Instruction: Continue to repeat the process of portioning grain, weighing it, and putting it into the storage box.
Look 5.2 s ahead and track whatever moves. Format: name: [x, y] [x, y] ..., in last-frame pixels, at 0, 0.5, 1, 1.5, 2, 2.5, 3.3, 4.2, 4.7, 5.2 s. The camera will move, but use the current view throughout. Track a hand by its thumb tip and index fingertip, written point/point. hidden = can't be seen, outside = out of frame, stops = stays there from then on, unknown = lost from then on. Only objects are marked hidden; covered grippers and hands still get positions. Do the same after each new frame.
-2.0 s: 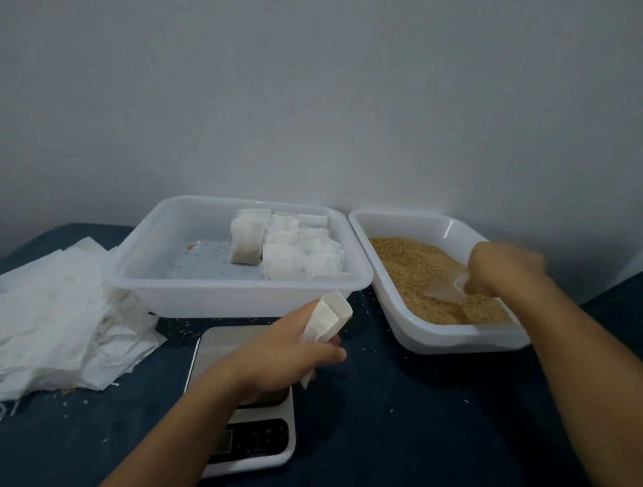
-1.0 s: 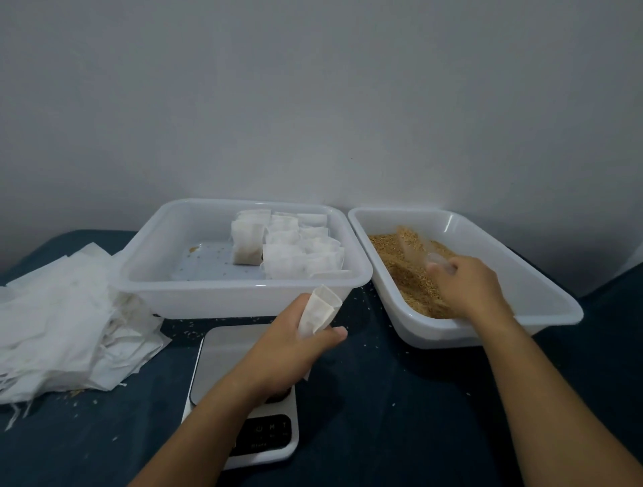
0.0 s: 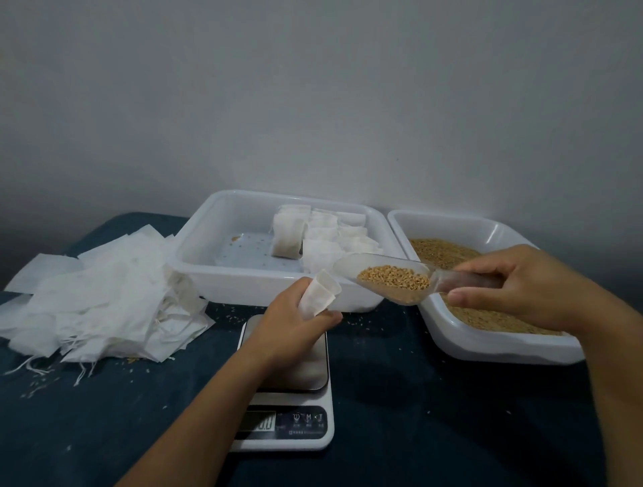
white fabric drawstring pouch: [316, 299] [326, 310] [328, 314] [329, 313] [328, 312] [327, 311] [323, 306] [324, 300] [316, 292] [328, 316]
clear plastic scoop: [407, 279] [403, 290] [398, 291] [396, 291] [396, 287] [399, 287] [403, 286] [398, 283] [360, 232] [353, 221]
left hand: [337, 311]/[329, 296] [344, 323]/[331, 314] [345, 327]/[336, 313] [348, 325]/[338, 313] [347, 324]/[338, 314] [348, 324]/[338, 314] [347, 317]/[341, 301] [344, 311]/[336, 301] [341, 306]/[346, 293] [351, 321]/[365, 302]
right hand: [447, 296]/[436, 278] [449, 301]/[431, 282] [443, 300]/[431, 285] [444, 298]/[432, 285] [446, 296]/[434, 278] [450, 293]/[436, 279] [456, 297]/[439, 276] [448, 294]/[438, 278] [379, 286]/[382, 280] [347, 285]/[362, 286]

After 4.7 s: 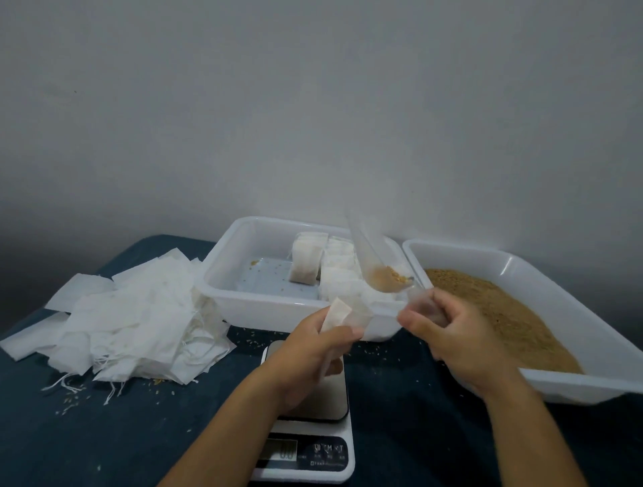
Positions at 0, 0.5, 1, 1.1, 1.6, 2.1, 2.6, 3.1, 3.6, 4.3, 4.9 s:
white fabric drawstring pouch: [341, 321] [349, 345] [358, 328] [368, 331] [362, 316] [362, 312] [377, 303] [443, 262] [450, 275] [446, 275] [443, 275]
clear plastic scoop: [384, 266] [376, 255] [399, 250] [406, 247] [455, 255] [466, 325] stops
left hand: [364, 336]/[369, 323] [374, 352]/[387, 333] [350, 314]/[360, 319] [366, 331]/[371, 321] [360, 342]/[361, 327] [358, 331]/[362, 321] [376, 310]/[382, 304] [444, 275]/[439, 256] [445, 286]/[440, 274] [443, 288]/[439, 272] [447, 300]/[438, 276]
right hand: [403, 318]/[404, 312] [370, 316]/[385, 317] [382, 307]/[397, 311] [384, 305]/[398, 310] [453, 281]/[471, 274] [454, 284]/[456, 278] [389, 273]/[383, 287] [465, 249]/[447, 266] [494, 245]/[469, 283] [488, 250]/[479, 296] [458, 246]/[455, 252]

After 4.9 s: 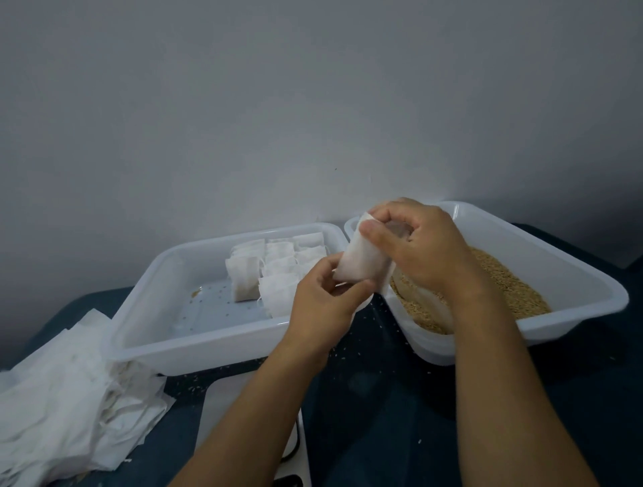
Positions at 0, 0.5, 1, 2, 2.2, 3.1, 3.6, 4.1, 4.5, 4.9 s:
white fabric drawstring pouch: [365, 256] [297, 288] [272, 332] [255, 392] [255, 393] [255, 393] [255, 393] [249, 397] [228, 334] [294, 262]
left hand: [374, 284]/[361, 259] [314, 317]/[300, 289] [256, 330]/[262, 322] [236, 390]/[233, 366] [217, 366]/[212, 357] [204, 373]/[204, 369] [204, 370]/[204, 366] [188, 346]/[194, 374] [229, 355]/[230, 315] [310, 282]/[304, 269]
right hand: [366, 221]/[365, 229] [305, 261]/[309, 240] [284, 311]/[295, 326] [266, 369]/[269, 340] [289, 355]/[289, 342] [317, 349]/[314, 353] [294, 337]/[290, 342] [247, 370]/[252, 373] [230, 301]/[229, 303] [312, 237]/[306, 242]

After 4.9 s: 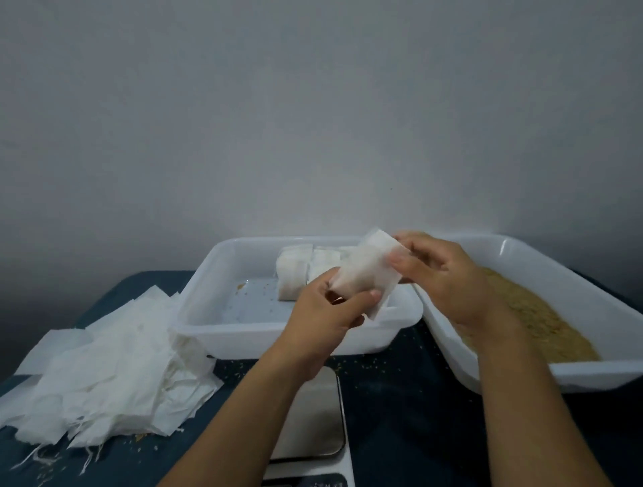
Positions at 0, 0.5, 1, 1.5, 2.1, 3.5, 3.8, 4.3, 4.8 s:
white fabric drawstring pouch: [366, 271] [431, 260] [445, 267] [444, 271] [432, 273] [297, 396] [305, 392] stops
left hand: [377, 292]/[370, 279] [433, 279]/[424, 270] [437, 287]/[432, 279] [443, 286]/[436, 276] [435, 300]/[427, 282] [278, 379]/[274, 362] [244, 362]/[244, 358] [250, 366]/[252, 360] [252, 364]/[252, 360]
right hand: [392, 251]/[380, 254] [454, 242]/[443, 270] [482, 237]/[467, 282] [479, 242]/[460, 281] [445, 244]/[442, 259] [317, 374]/[316, 343] [349, 356]/[349, 369] [346, 356]/[344, 363] [324, 347]/[317, 351]

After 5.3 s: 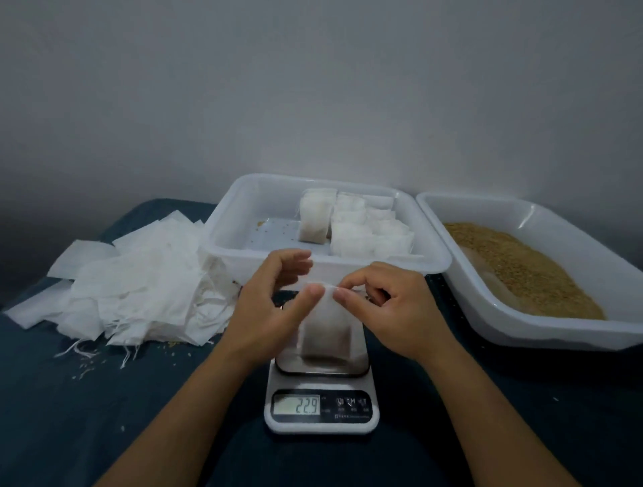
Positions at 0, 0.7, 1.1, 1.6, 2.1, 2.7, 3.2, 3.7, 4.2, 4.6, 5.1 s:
white fabric drawstring pouch: [327, 323] [378, 271] [377, 284] [359, 286] [326, 271] [328, 279] [332, 281] [330, 275] [330, 267] [334, 268] [331, 275]
clear plastic scoop: [486, 275] [486, 275] [481, 267] [491, 235] [425, 234] [404, 245] [407, 245] [416, 250] [494, 218] [489, 272] [490, 274]
left hand: [321, 283]/[312, 256] [392, 293]/[384, 290] [390, 304]/[385, 300] [373, 302]/[372, 282] [334, 287]/[325, 280] [331, 291]/[323, 295] [334, 293]/[326, 297] [336, 291]/[328, 295] [350, 288]/[343, 280] [350, 289]/[349, 288] [331, 266]/[346, 275]
right hand: [337, 291]/[341, 291] [487, 225]/[497, 217] [498, 291]/[513, 305] [517, 248]/[533, 255] [473, 259]/[476, 243] [449, 254]/[435, 226] [435, 247]/[434, 216] [459, 271]/[455, 256] [502, 242]/[516, 257] [494, 282]/[510, 296] [345, 279]/[344, 273]

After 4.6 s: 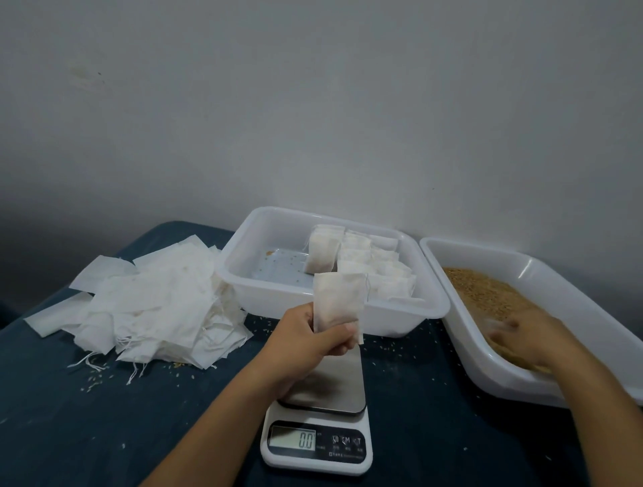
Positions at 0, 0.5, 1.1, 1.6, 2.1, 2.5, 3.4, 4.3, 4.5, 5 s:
white fabric drawstring pouch: [339, 305] [336, 312] [352, 310] [368, 308] [440, 259] [472, 265] [471, 276] [349, 317] [337, 327] [334, 343]
left hand: [353, 327]/[351, 326] [337, 304]/[350, 313] [357, 336]/[361, 319] [371, 328]/[371, 322] [436, 269]/[439, 263] [463, 276]/[461, 269] [466, 299]/[458, 285] [340, 323]/[336, 308] [326, 310]/[327, 314] [328, 330]/[326, 322]
right hand: [491, 331]/[506, 347] [349, 317]/[348, 311] [374, 309]/[370, 313] [380, 285]/[381, 289] [462, 254]/[448, 263] [492, 260]/[483, 279] [483, 249]/[478, 251] [342, 310]/[351, 307] [331, 310]/[328, 288] [352, 325]/[350, 329]

